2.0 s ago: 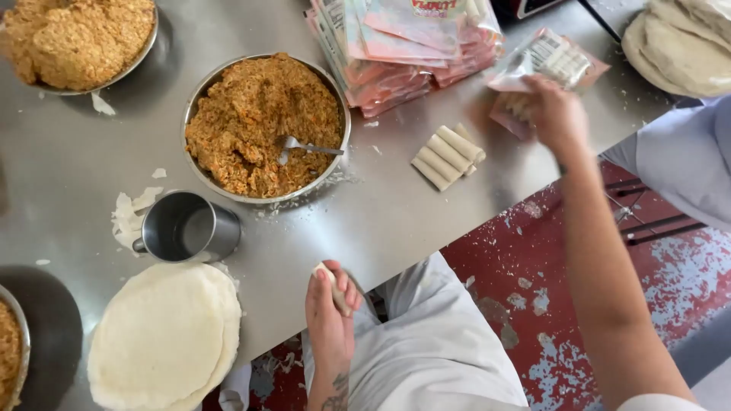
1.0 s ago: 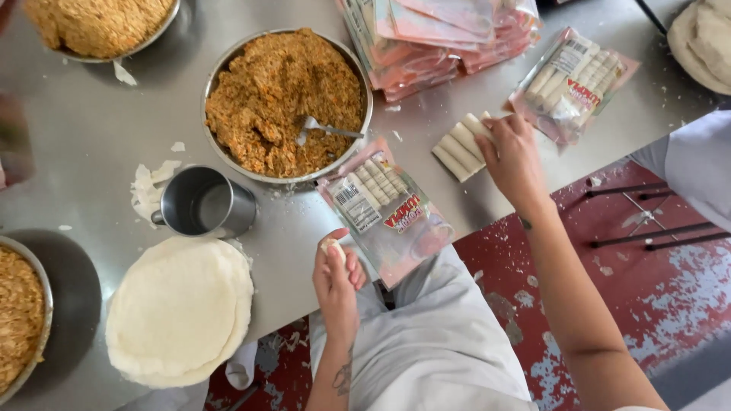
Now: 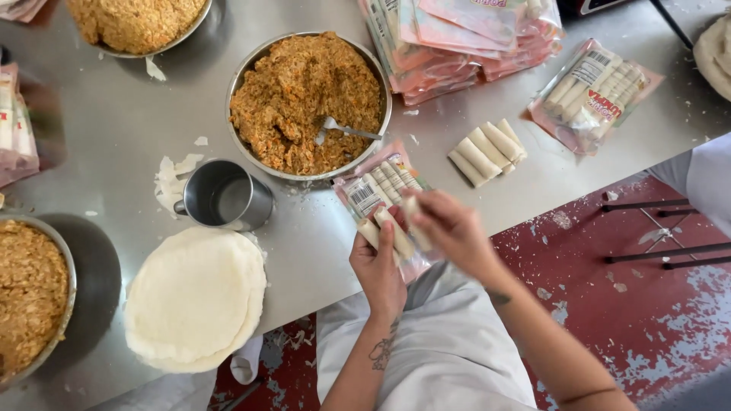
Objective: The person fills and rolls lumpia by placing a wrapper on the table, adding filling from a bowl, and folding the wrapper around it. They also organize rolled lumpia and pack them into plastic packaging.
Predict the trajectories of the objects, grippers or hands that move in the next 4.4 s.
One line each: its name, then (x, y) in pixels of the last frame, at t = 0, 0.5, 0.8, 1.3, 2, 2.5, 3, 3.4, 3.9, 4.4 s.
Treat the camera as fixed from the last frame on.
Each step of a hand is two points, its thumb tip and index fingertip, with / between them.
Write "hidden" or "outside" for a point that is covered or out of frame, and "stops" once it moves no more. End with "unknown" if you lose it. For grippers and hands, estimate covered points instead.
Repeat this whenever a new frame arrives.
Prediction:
bunch of rolled lumpia: (385, 234) (387, 238) (393, 233) (394, 232) (393, 223) (390, 237) (394, 233) (388, 232) (424, 222) (456, 309)
left hand: (388, 220)/(381, 206) (392, 225)/(392, 213) (399, 225)/(388, 213) (411, 230)/(395, 217) (413, 219)/(377, 199) (401, 234)/(377, 219) (406, 230)/(382, 214) (391, 231)/(374, 217) (386, 257)/(375, 198) (431, 266)/(441, 255)
right hand: (408, 218)/(405, 197) (451, 158)/(448, 136) (436, 196)/(434, 176) (432, 212)/(422, 166) (416, 216)/(404, 179) (432, 195)/(421, 160) (425, 219)/(401, 193) (424, 216)/(394, 189) (420, 259)/(458, 188) (468, 346)/(457, 269)

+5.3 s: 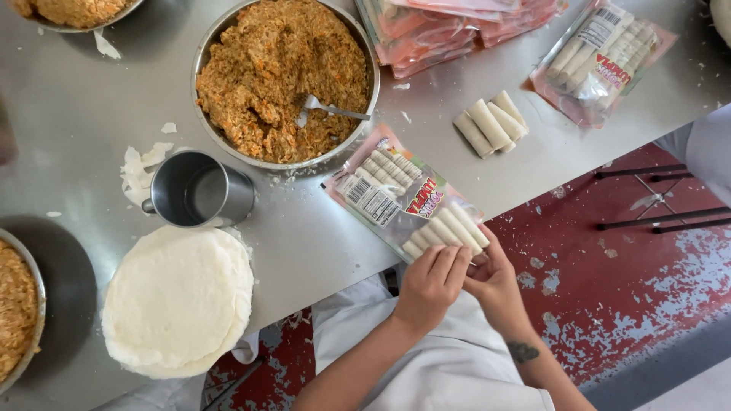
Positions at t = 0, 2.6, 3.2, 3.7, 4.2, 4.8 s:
printed plastic lumpia pouch: (400, 196) hidden hidden (650, 5) (622, 26) (577, 61)
thin lumpia wrapper: hidden hidden hidden hidden (181, 295) (299, 264)
left hand: (464, 251)/(467, 246) (353, 255)/(371, 260) (376, 242)/(375, 254) (371, 244)/(377, 255) (226, 296)/(213, 290) (338, 256)/(329, 243)

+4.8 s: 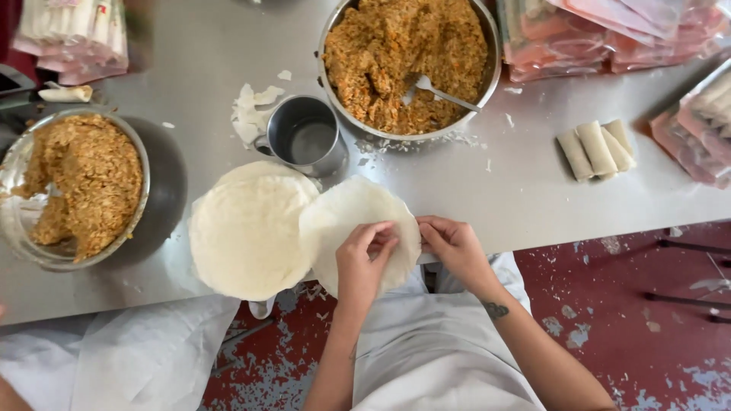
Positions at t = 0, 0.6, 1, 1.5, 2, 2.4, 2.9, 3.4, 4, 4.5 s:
thin lumpia wrapper: (358, 234) (360, 232) (370, 234) (376, 233) (388, 238) (350, 254) (182, 343) (427, 281) (421, 223) (424, 215)
thin lumpia wrapper: hidden hidden hidden hidden (429, 248) (447, 245) (276, 232) (255, 230) stops
left hand: (397, 238)/(392, 223) (398, 243)/(397, 237) (371, 245)/(366, 226) (397, 227)/(395, 219) (395, 216)/(394, 214) (306, 233)/(312, 240) (121, 373)/(151, 363) (380, 257)/(362, 279) (467, 261)/(438, 213) (448, 277)/(420, 220)
right hand: (419, 222)/(405, 218) (420, 243)/(416, 229) (432, 242)/(422, 225) (423, 229)/(424, 221) (428, 215)/(432, 211) (474, 204)/(488, 211) (324, 237)/(327, 237) (450, 239)/(460, 241) (378, 170)/(373, 136) (286, 170)/(312, 151)

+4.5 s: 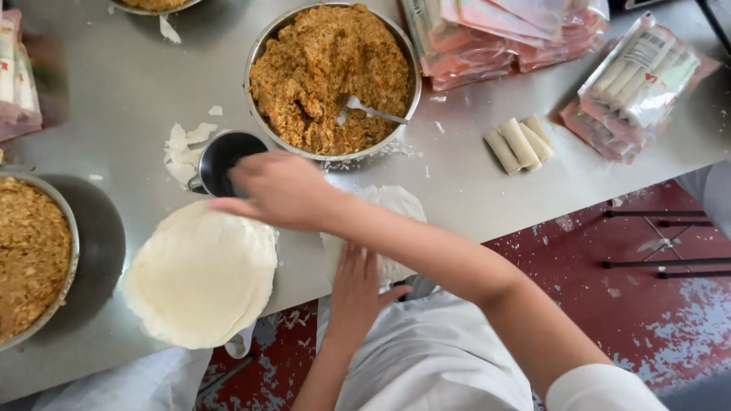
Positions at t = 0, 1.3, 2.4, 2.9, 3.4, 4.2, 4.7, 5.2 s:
metal fork: (369, 111) (368, 110) (414, 253) (379, 139) (367, 104) stops
thin lumpia wrapper: (377, 228) (381, 232) (382, 243) (382, 230) (378, 227) (375, 233) stops
left hand: (410, 285)/(374, 234) (392, 250)/(350, 213) (354, 286)/(358, 255) (371, 254)/(368, 242) (392, 268)/(384, 237) (350, 248)/(315, 239) (393, 258)/(385, 245) (376, 252)/(373, 235)
right hand: (220, 210)/(249, 184) (397, 98)/(390, 104) (419, 247)/(418, 246) (405, 160)/(379, 148) (400, 257)/(381, 230) (408, 227)/(423, 216) (392, 244)/(402, 238) (390, 242)/(383, 232)

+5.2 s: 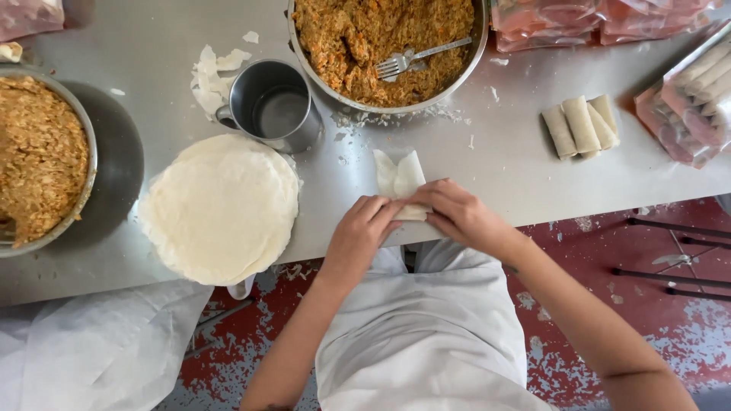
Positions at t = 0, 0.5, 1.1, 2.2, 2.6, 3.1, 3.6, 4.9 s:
thin lumpia wrapper: (402, 196) (401, 185) (399, 160) (495, 156) (546, 136) stops
thin lumpia wrapper: (219, 210) (219, 210) (219, 210) (219, 210) (229, 207) (380, 190) stops
left hand: (401, 219)/(401, 200) (399, 200)/(399, 188) (385, 168)/(388, 156) (338, 218)/(335, 208) (271, 219)/(268, 215) (378, 222)/(382, 219) (405, 227)/(410, 212) (413, 207)/(410, 205)
right hand: (419, 211)/(414, 199) (414, 195)/(409, 181) (413, 160)/(404, 153) (492, 172)/(497, 156) (439, 180)/(446, 154) (450, 216)/(439, 200) (426, 233)/(425, 207) (425, 210)/(430, 205)

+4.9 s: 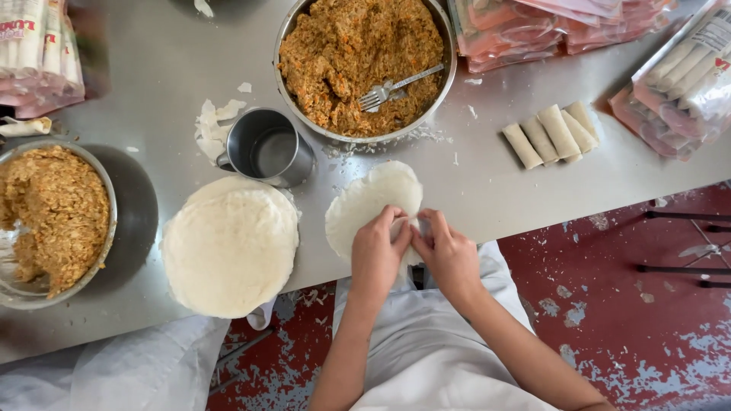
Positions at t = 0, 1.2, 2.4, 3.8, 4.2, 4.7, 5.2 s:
thin lumpia wrapper: (373, 211) (374, 218) (378, 220) (393, 239) (387, 243) (258, 291) (307, 338)
thin lumpia wrapper: hidden hidden hidden (426, 229) (439, 230) (419, 225) (225, 250)
left hand: (405, 226)/(403, 224) (408, 227)/(413, 227) (401, 222)/(404, 215) (391, 220)/(391, 208) (359, 222)/(359, 222) (198, 315)/(205, 305) (268, 351)/(277, 329)
right hand: (419, 227)/(423, 223) (418, 227)/(422, 229) (422, 214)/(428, 212) (431, 211)/(430, 203) (444, 199)/(454, 204) (420, 223)/(403, 214) (346, 290)/(339, 230)

